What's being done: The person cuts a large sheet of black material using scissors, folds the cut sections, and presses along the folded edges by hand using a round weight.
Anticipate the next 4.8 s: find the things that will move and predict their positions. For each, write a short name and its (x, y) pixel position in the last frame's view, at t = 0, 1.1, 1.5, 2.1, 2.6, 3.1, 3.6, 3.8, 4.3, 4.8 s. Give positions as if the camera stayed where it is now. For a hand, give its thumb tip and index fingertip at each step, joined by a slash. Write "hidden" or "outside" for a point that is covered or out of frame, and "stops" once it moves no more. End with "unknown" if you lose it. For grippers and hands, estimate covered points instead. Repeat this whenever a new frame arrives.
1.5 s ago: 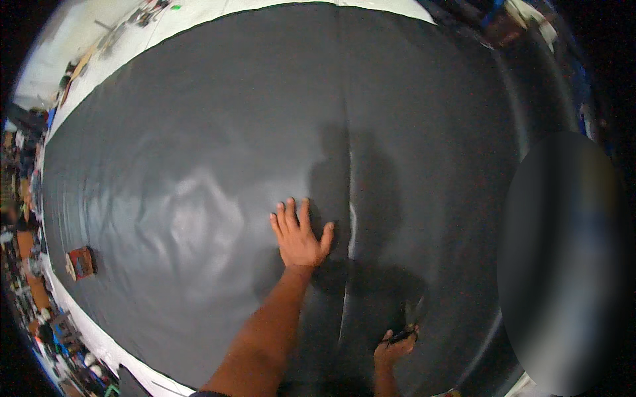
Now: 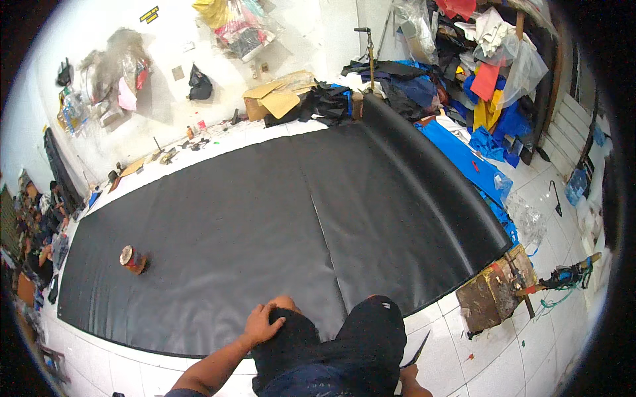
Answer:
black sheet material on a roll: (397, 213) (392, 197) (399, 157) (364, 101) (328, 87) (255, 116) (190, 138) (168, 140) (126, 157) (114, 188)
left hand: (285, 321)/(277, 308) (333, 385)/(323, 374) (376, 168)/(358, 180) (333, 107)/(339, 117) (281, 88)/(279, 92) (190, 122)/(194, 125) (147, 144)/(148, 147) (132, 148)/(132, 151) (109, 159)/(109, 162) (88, 172)/(92, 173)
right hand: (399, 370)/(408, 369) (441, 259)/(437, 274) (440, 253)/(443, 255) (371, 150)/(379, 151) (277, 181)/(297, 178) (146, 243)/(153, 243) (96, 242)/(102, 243) (80, 241)/(85, 243) (59, 251)/(62, 254) (53, 262)/(57, 264)

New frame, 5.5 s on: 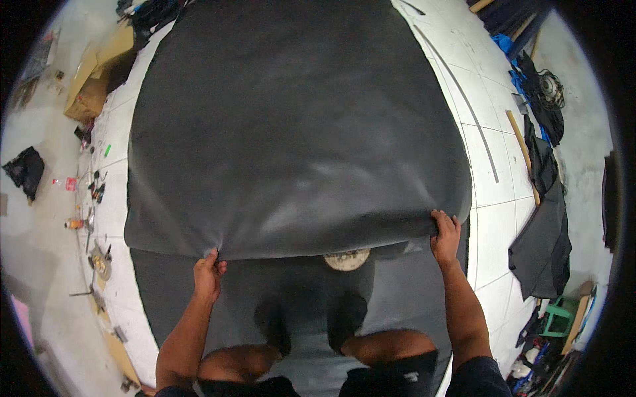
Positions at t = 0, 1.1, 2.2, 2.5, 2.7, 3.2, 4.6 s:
round red can weight: (347, 259) (348, 243) (308, 305) stops
black sheet material on a roll: (296, 134) (287, 112) (329, 132) (333, 129) (332, 131) (339, 139) (304, 172)
left hand: (210, 248)/(217, 258) (242, 226)/(249, 229) (196, 228)/(201, 230) (200, 238)/(203, 243) (197, 245)/(200, 248) (201, 251)/(204, 254) (188, 258)/(191, 260)
right hand: (437, 232)/(435, 213) (347, 257)/(357, 246) (423, 213)/(423, 217) (432, 214)/(427, 219) (428, 223)/(426, 230) (431, 235)/(431, 242) (427, 226)/(438, 234)

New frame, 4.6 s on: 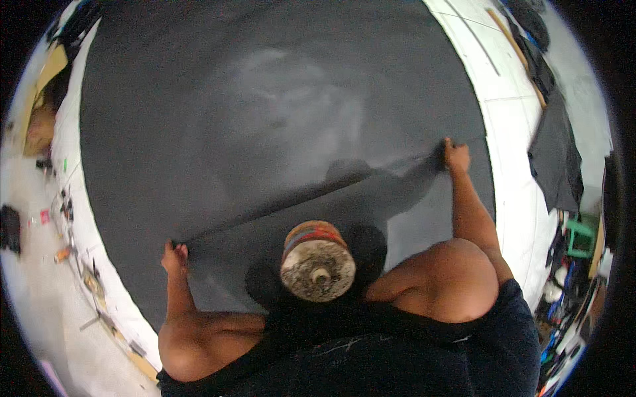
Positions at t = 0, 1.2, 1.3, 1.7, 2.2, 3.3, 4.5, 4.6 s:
round red can weight: (317, 263) (328, 249) (326, 239) (322, 189) (314, 176) stops
black sheet material on a roll: (278, 99) (223, 110) (237, 117) (266, 97) outside stops
left hand: (168, 240)/(174, 241) (181, 236)/(185, 237) (179, 242)/(182, 245) (178, 250)/(182, 257) (240, 285)/(240, 283) unknown
right hand: (445, 138)/(458, 148) (343, 263)/(344, 245) (337, 259)/(337, 240) (328, 202)/(335, 184) (339, 236)/(332, 192) (603, 179)/(585, 183) unknown

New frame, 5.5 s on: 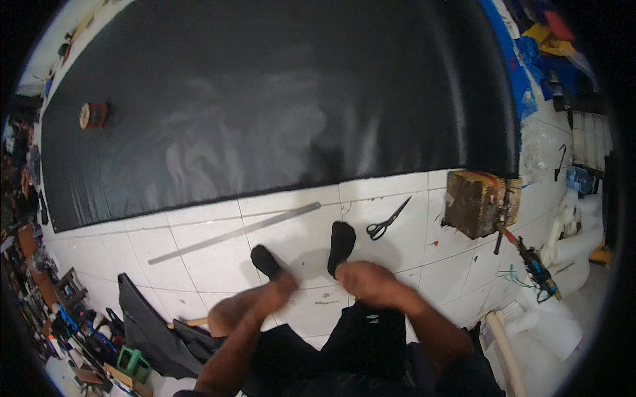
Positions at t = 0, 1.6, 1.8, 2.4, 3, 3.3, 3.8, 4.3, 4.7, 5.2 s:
black scissors: (388, 220) (390, 221) (392, 221) (356, 215) (347, 207) (348, 204) (345, 196) (343, 189) (340, 170) (339, 154)
black sheet material on a roll: (288, 99) (295, 77) (301, 79) (321, 116) (324, 117) (325, 114) (324, 106) (324, 79) (320, 89) (323, 95)
left hand: (287, 276)/(288, 273) (254, 187)/(257, 185) (266, 185)/(266, 187) (335, 189)/(336, 176) (337, 183)/(338, 178) (338, 182)/(338, 179) (337, 184)/(338, 181) (333, 194)/(335, 181) (328, 197)/(331, 182) (329, 200)/(332, 183)
right hand: (347, 281)/(346, 277) (348, 243)/(355, 234) (347, 246)/(353, 236) (349, 254)/(352, 240) (341, 217)/(343, 223) (342, 216)/(344, 223) (338, 207)/(343, 215) (336, 200)/(341, 208) (335, 179)/(336, 190) (334, 163)/(336, 175)

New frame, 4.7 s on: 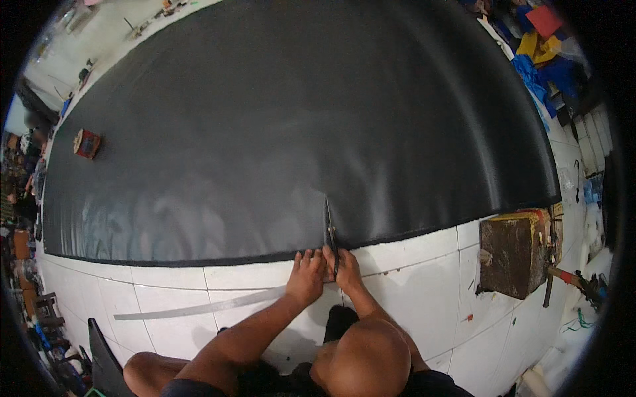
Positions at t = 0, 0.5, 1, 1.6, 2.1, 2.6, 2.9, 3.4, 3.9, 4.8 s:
black scissors: (331, 236) (330, 214) (323, 190) (314, 147) (309, 112) (306, 87) (305, 89) (304, 86) (301, 61) (296, 35)
left hand: (318, 275)/(322, 255) (319, 279)/(323, 257) (321, 284)/(324, 260) (321, 285)/(325, 262) (322, 288)/(325, 263) (321, 220)/(309, 204) (309, 143)/(289, 123) (314, 153)/(291, 131) (318, 163)/(294, 143) (280, 66)/(271, 62)
right hand: (325, 251)/(329, 266) (323, 227)/(328, 245) (316, 204)/(324, 222) (309, 156)/(316, 178) (302, 115)/(310, 132) (298, 91)/(304, 106) (298, 94)/(304, 111) (297, 91)/(303, 108) (294, 66)/(300, 83) (289, 40)/(295, 50)

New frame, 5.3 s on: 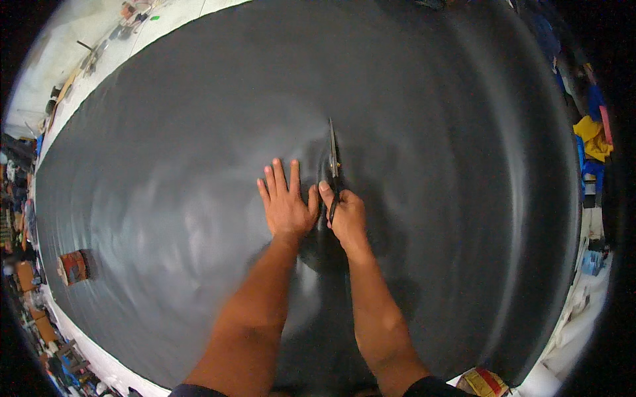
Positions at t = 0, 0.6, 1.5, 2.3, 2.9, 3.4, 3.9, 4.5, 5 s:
black scissors: (334, 167) (324, 84) (306, 4) (432, 289) (408, 290) outside outside outside outside
black sheet material on a roll: (313, 174) (313, 174) (313, 174) (313, 174) (313, 174) (313, 174) (313, 174) (437, 300) (489, 283)
left hand: (312, 188)/(294, 162) (313, 197)/(292, 171) (319, 215)/(298, 189) (323, 204)/(300, 176) (321, 237)/(301, 205) outside outside outside outside
right hand: (323, 182)/(328, 202) (312, 94)/(323, 117) (302, 13)/(309, 28) (408, 296)/(432, 286) (390, 297)/(419, 292) (405, 382)/(417, 376) outside/(392, 395) (367, 383)/(382, 370) outside/(453, 389)

